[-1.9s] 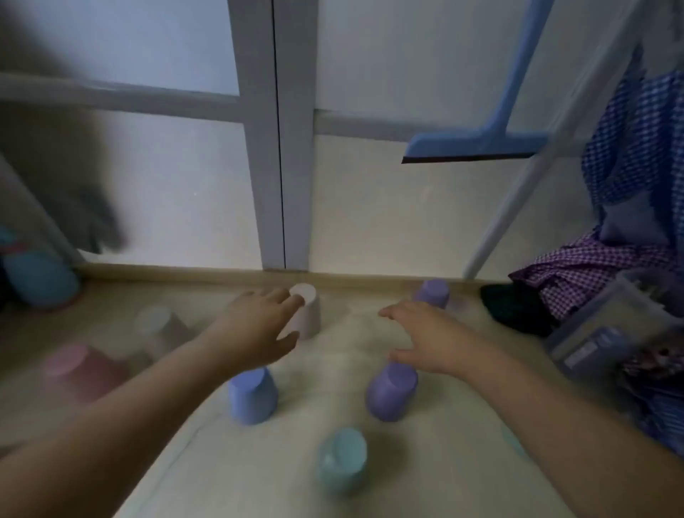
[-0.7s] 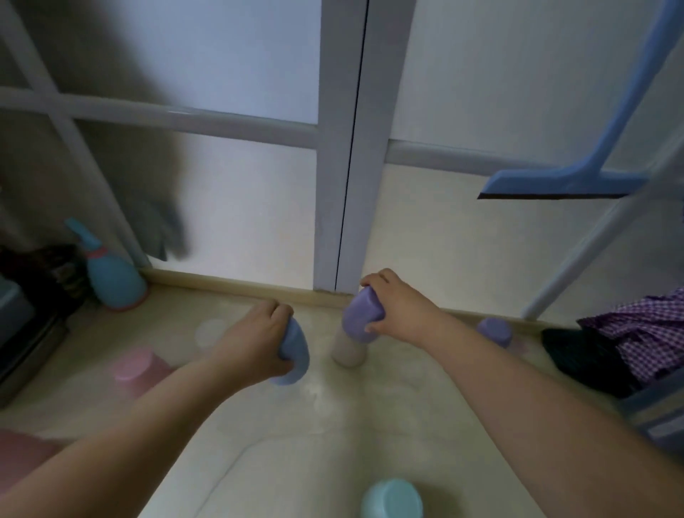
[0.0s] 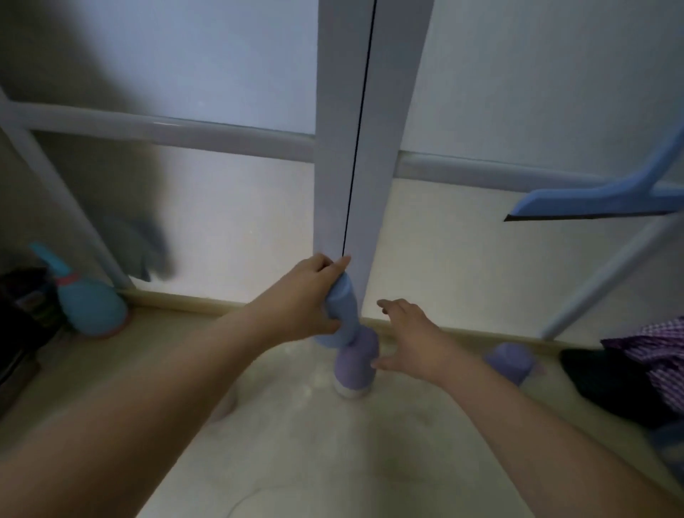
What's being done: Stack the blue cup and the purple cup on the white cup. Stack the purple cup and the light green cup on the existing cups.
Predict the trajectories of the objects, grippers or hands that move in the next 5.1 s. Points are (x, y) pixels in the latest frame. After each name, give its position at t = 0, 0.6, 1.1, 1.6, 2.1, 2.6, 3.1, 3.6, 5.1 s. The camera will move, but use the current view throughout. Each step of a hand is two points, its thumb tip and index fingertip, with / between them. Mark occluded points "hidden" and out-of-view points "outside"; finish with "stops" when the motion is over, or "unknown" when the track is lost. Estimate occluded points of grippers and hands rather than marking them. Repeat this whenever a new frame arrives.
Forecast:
blue cup: (340, 313) (368, 348) (356, 357) stops
purple cup: (510, 363) (510, 363) (510, 363) (510, 363) (510, 363) (508, 375) (417, 291) (375, 341) (360, 355)
light green cup: outside outside outside outside (675, 459) (629, 430) (556, 348) (487, 370) (372, 328)
left hand: (343, 317)/(349, 248) (379, 353)/(391, 302) (477, 411)/(481, 367) (551, 461)/(552, 426) (520, 373)/(522, 344) (507, 371)/(513, 345) (426, 301)/(434, 247) (380, 348)/(395, 293) (254, 399)/(255, 352)
right hand: (370, 362)/(378, 297) (424, 392)/(433, 326) (523, 448)/(529, 384) outside (622, 452)/(620, 399) (602, 438)/(600, 389) (527, 347)/(527, 290) (476, 369)/(474, 304) (382, 358)/(384, 288)

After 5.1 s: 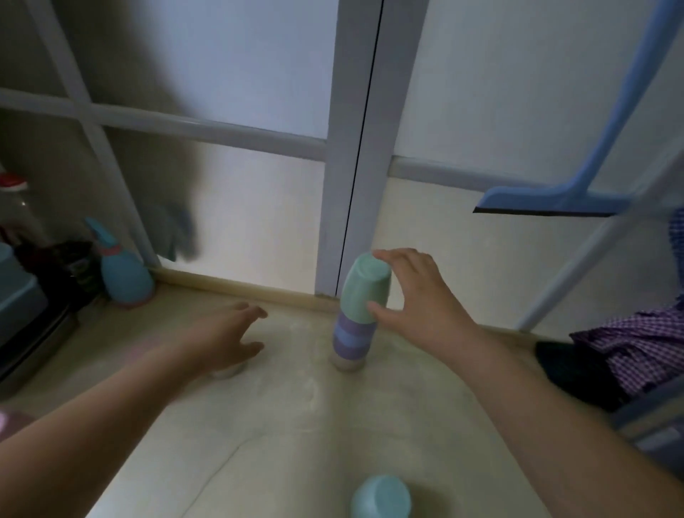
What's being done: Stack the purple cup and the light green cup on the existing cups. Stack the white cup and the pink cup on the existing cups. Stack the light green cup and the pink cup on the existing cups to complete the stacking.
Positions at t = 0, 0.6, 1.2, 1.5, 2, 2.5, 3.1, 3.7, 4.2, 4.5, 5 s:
light green cup: (364, 288) (361, 303) stops
white cup: (228, 368) (228, 368) (217, 349) (220, 295) (378, 241) (373, 268) (365, 292) stops
pink cup: (156, 366) (156, 366) (158, 371) (164, 348) (273, 237) (343, 200) (383, 249) (377, 254) stops
light green cup: (382, 499) (382, 499) (382, 499) (382, 499) (382, 499) (382, 499) (382, 499) (382, 499) (303, 464) (152, 440) (147, 425)
pink cup: (11, 424) (11, 424) (11, 424) (11, 424) (11, 424) (11, 424) (11, 424) (11, 424) (11, 424) (11, 424) (29, 434)
left hand: (267, 341)/(269, 307) (128, 362)/(131, 328) (144, 372)/(148, 330) (155, 349)/(158, 311) (277, 233)/(283, 183) (354, 196)/(355, 142) (399, 251)/(404, 190) (326, 415)/(324, 378) (196, 447)/(194, 406) outside (12, 435)/(27, 387)
right hand: (370, 304)/(375, 252) (225, 348)/(216, 305) (207, 353)/(205, 318) (208, 297)/(208, 253) (369, 240)/(372, 192) (370, 274)/(383, 203) (426, 282)/(438, 212) (385, 486)/(379, 414) (301, 488)/(286, 434) (133, 463)/(135, 410) (131, 438)/(135, 386)

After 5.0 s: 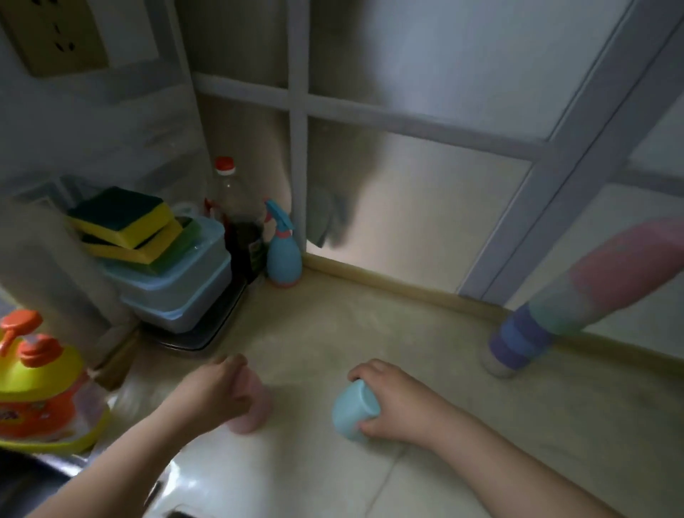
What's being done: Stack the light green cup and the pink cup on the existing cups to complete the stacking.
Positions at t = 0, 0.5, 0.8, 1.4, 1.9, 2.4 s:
light green cup: (355, 409) (605, 467) outside outside outside outside
pink cup: (248, 399) (472, 372) (551, 373) (631, 195) (592, 192) outside
left hand: (251, 400)/(248, 358) (490, 388)/(490, 334) (577, 383)/(576, 340) outside (637, 180)/(644, 122) outside
right hand: (358, 421)/(347, 371) (602, 481)/(596, 424) outside outside outside/(677, 175) outside

